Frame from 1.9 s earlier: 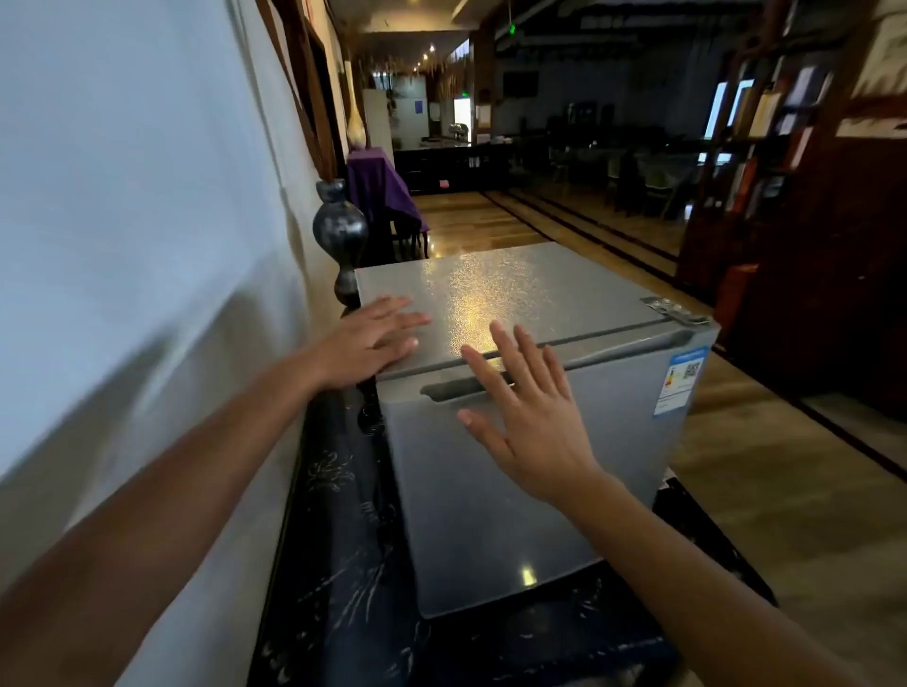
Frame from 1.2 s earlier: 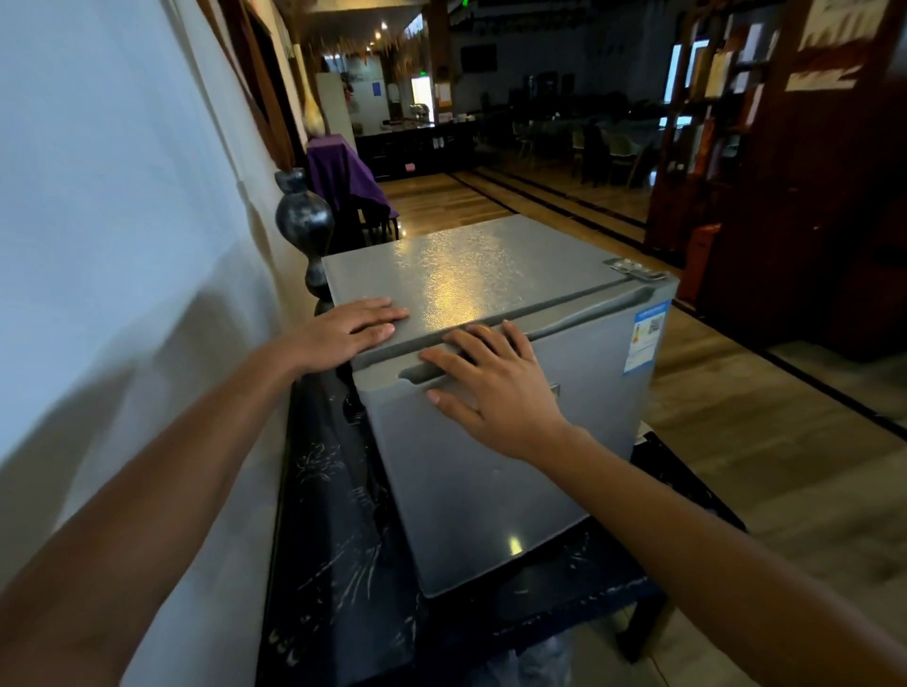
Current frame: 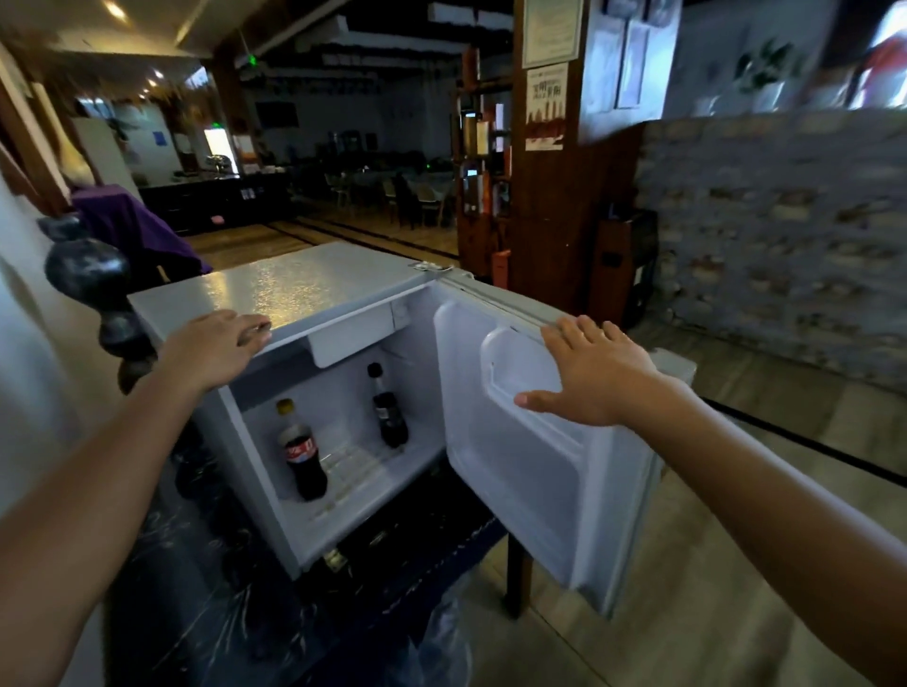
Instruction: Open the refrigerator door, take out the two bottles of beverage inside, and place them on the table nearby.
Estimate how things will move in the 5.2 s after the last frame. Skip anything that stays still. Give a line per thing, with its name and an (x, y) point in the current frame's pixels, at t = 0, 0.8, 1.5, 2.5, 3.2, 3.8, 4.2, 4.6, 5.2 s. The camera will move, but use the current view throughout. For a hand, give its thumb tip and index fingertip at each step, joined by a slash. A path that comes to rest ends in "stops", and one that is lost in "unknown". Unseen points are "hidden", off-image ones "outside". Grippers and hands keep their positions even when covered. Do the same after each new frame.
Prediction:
grey mini-fridge door: (546, 439) (569, 361) (559, 445) stops
cola bottle with yellow cap and red label: (300, 452) (300, 452) (300, 452) (298, 443) (316, 448) (267, 555) (165, 639) (142, 648) (144, 651)
dark soda bottle with black cap: (387, 408) (387, 408) (387, 408) (380, 396) (383, 405) (341, 480) (273, 550) (225, 581) (212, 602)
left hand: (268, 333)/(265, 320) (260, 329)/(262, 317) (315, 425)/(312, 402) (319, 425)/(268, 409) (337, 427)/(295, 420) (293, 528)/(237, 524) (196, 614)/(125, 613) (170, 621)/(106, 618) (172, 622)/(115, 625)
right hand: (514, 396)/(545, 323) (573, 298)/(600, 264) (484, 382)/(480, 367) (372, 397)/(381, 361) (379, 404)/(384, 372) (335, 484)/(330, 438) (261, 565)/(251, 516) (211, 592)/(203, 546) (209, 606)/(190, 570)

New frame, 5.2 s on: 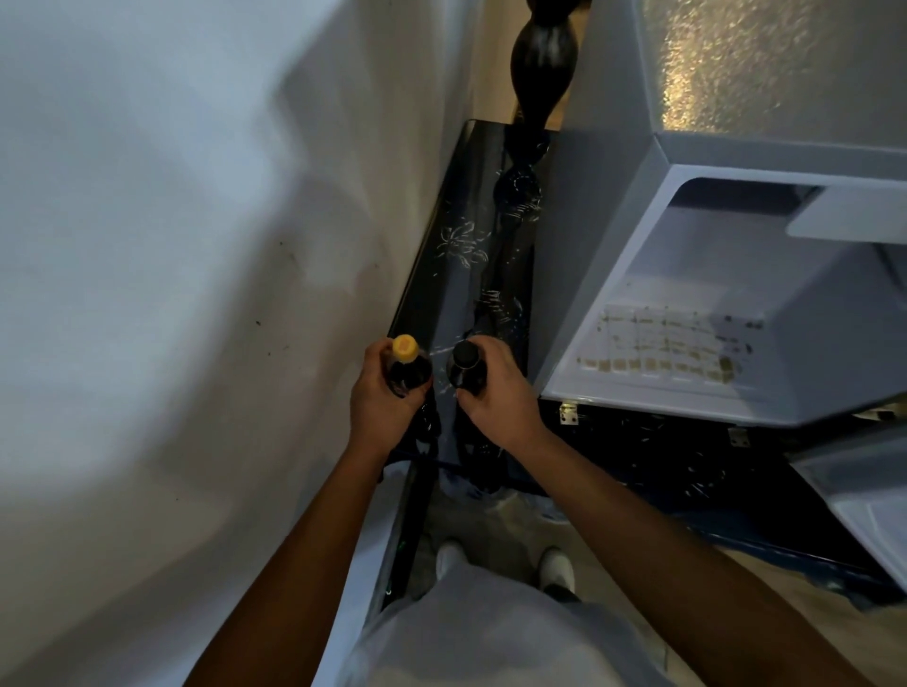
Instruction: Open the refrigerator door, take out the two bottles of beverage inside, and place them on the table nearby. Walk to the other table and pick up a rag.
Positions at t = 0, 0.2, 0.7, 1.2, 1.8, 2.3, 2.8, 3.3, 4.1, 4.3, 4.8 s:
dark soda bottle with black cap: (466, 374) (479, 366) (483, 365) (479, 379) (479, 379) (479, 379) (479, 379) hidden hidden hidden hidden
left hand: (434, 382)/(402, 347) (430, 377)/(394, 338) (428, 380)/(393, 335) (403, 471)/(393, 484) (540, 624)/(534, 646) (567, 663)/(545, 661) (521, 669)/(512, 649) outside outside outside outside
right hand: (463, 391)/(468, 346) (469, 382)/(484, 333) (468, 382)/(490, 332) (551, 465)/(561, 474) outside outside outside outside outside outside outside

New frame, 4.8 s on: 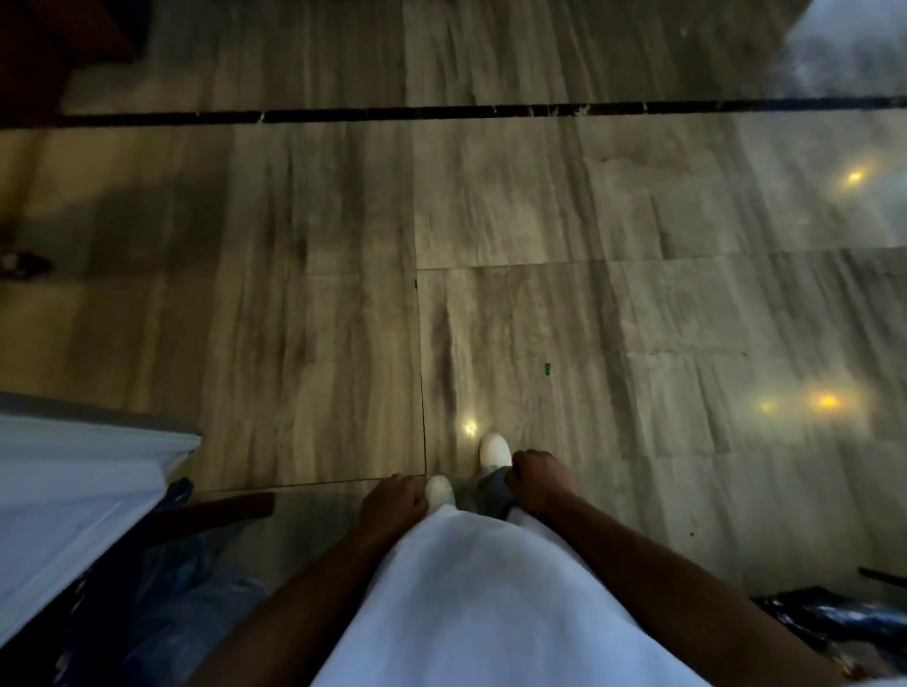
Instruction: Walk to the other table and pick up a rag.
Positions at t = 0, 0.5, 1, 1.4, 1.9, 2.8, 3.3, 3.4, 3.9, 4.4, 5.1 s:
left hand: (427, 496)/(416, 503) (418, 397)/(409, 410) (357, 344)/(354, 359) (294, 309)/(297, 335) (197, 248)/(203, 266) (59, 286)/(74, 296) outside/(5, 312) outside outside outside outside
right hand: (508, 469)/(517, 474) (504, 371)/(511, 374) (431, 310)/(441, 311) (323, 254)/(333, 255) (269, 202)/(264, 193) (36, 222)/(48, 223) outside outside outside outside outside

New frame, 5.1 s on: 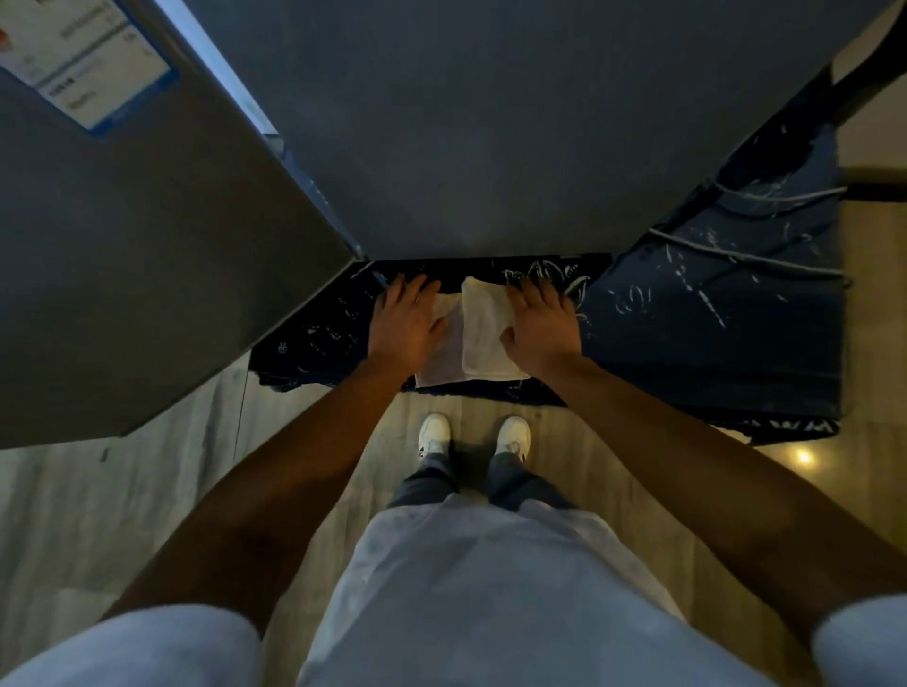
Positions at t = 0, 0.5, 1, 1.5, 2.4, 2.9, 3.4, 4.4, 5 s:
beige cloth rag: (471, 336) (470, 333) (461, 266) (423, 356) outside outside outside outside outside
left hand: (441, 321)/(434, 285) (422, 314)/(415, 307) (423, 218)/(415, 217) (306, 251)/(345, 267) outside outside outside outside outside
right hand: (508, 335)/(514, 290) (510, 329)/(516, 307) (522, 277)/(532, 244) (503, 344)/(512, 345) outside outside outside outside outside

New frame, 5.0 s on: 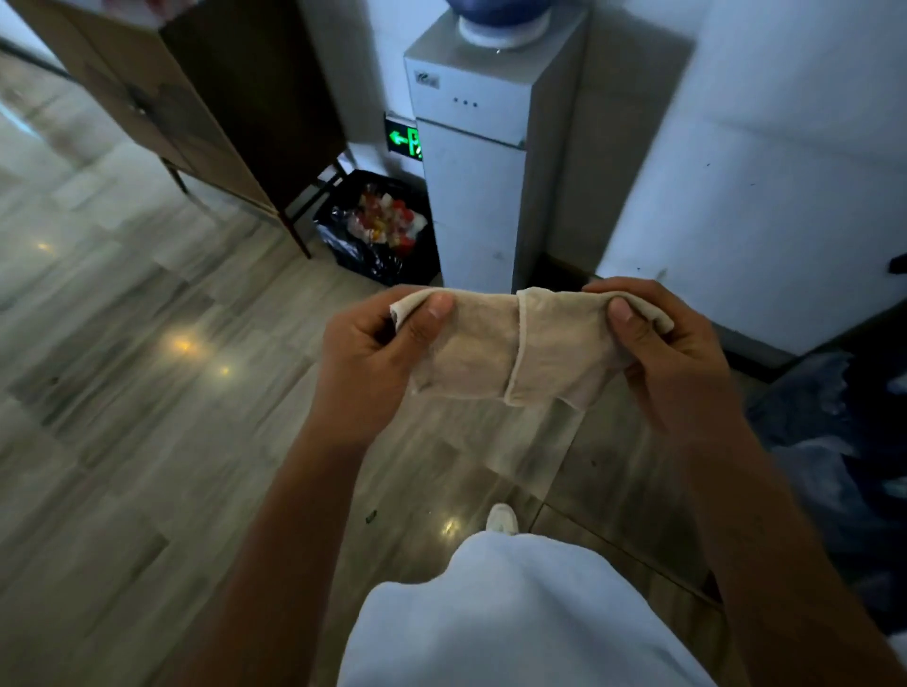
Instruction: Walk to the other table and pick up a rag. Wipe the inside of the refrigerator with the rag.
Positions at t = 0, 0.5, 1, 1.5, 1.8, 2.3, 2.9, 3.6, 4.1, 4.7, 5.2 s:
beige cloth rag: (522, 346) (621, 183) (674, 70) (860, 36) outside outside outside outside outside outside outside
left hand: (441, 296)/(459, 300) (568, 131)/(581, 134) (650, 24)/(658, 25) outside outside outside outside outside outside outside outside
right hand: (621, 296)/(586, 291) (714, 152)/(687, 154) (753, 66)/(737, 55) outside outside outside outside outside outside outside outside

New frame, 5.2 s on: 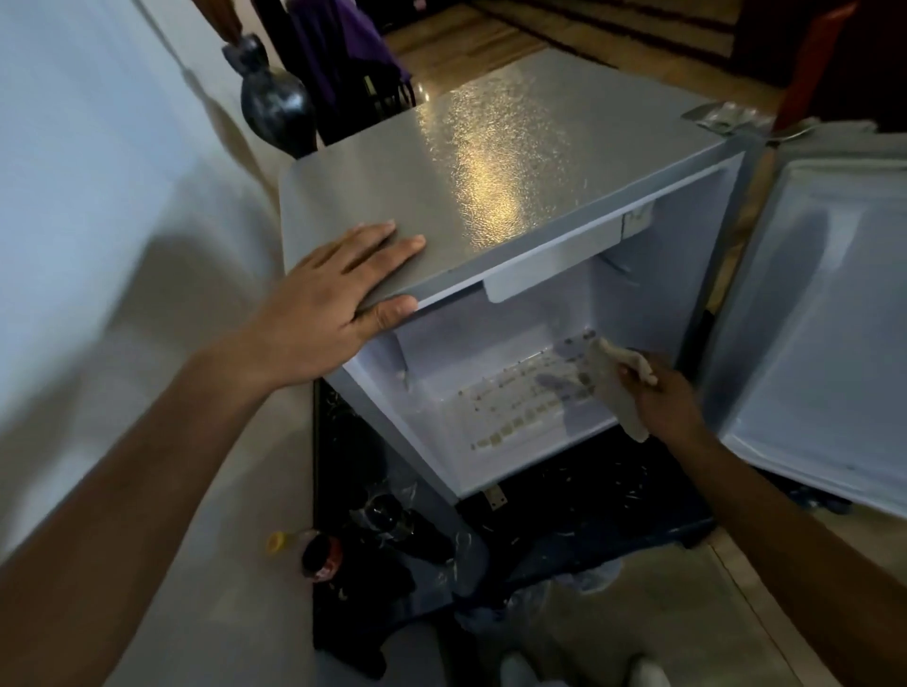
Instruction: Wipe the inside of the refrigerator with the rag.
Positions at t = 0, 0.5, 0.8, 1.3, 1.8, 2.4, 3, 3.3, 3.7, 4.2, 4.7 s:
beige cloth rag: (619, 384) (574, 398) (572, 397) (563, 358) (602, 387) (568, 347) (572, 381) (545, 360) (547, 396) (542, 355) (551, 396)
left hand: (413, 295)/(416, 235) (412, 296)/(410, 242) (410, 297)/(407, 245) (409, 301)/(406, 245) (410, 296)/(410, 240) (405, 297)/(403, 242) (385, 304)/(382, 257) stops
right hand: (620, 370)/(618, 360) (552, 431)/(570, 411) (569, 425)/(577, 410) (564, 382)/(574, 364) (597, 408)/(597, 408) (556, 379)/(564, 366) (572, 406)/(562, 389) (549, 384)/(546, 377) (555, 424)/(544, 410) (540, 380)/(546, 359) (558, 427)/(551, 411)

